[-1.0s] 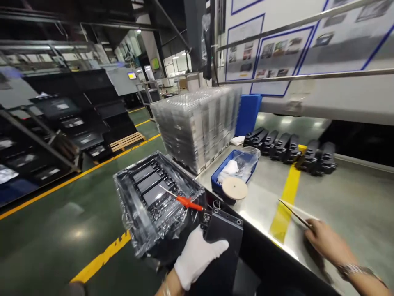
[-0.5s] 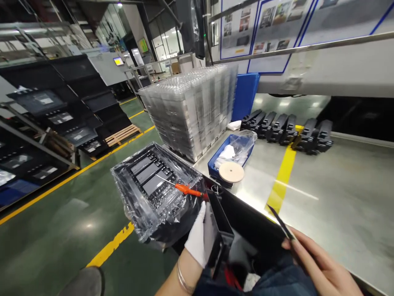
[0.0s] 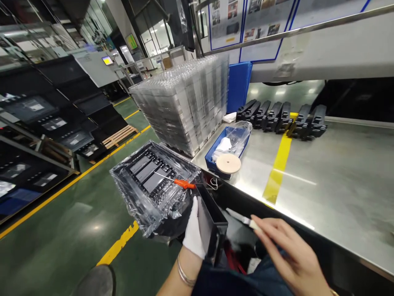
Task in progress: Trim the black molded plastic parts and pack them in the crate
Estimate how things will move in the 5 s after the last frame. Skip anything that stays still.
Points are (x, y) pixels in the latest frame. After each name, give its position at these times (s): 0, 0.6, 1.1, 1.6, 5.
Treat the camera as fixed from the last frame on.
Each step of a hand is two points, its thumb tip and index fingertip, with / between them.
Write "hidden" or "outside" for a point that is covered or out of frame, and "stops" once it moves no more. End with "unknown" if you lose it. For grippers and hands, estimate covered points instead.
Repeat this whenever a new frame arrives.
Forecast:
black molded plastic housing: (211, 224) (205, 220) (221, 240) (221, 235) (234, 250)
slim metal trimming knife: (248, 222) (246, 262) (246, 216) (259, 220) (273, 191)
left hand: (196, 196)/(214, 193) (188, 193)/(201, 191) (206, 209)/(228, 211) (234, 232)/(232, 203) (217, 210)/(238, 219)
right hand: (264, 234)/(251, 221) (251, 268)/(249, 277) (237, 216)/(236, 216) (254, 224)/(253, 227) (272, 200)/(261, 192)

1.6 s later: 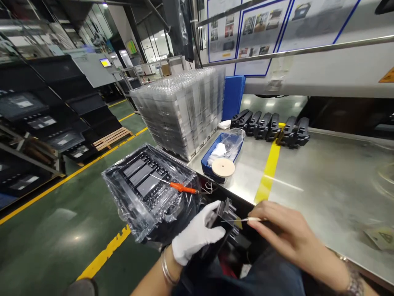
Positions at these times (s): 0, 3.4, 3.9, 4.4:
black molded plastic housing: (215, 237) (229, 250) (222, 243) (218, 239)
slim metal trimming knife: (251, 220) (264, 192) (234, 220) (248, 208)
left hand: (229, 232)/(227, 205) (212, 211)/(232, 220) unknown
right hand: (246, 223)/(246, 227) (263, 200)/(253, 193) (243, 230)/(232, 216) (256, 220)/(245, 206)

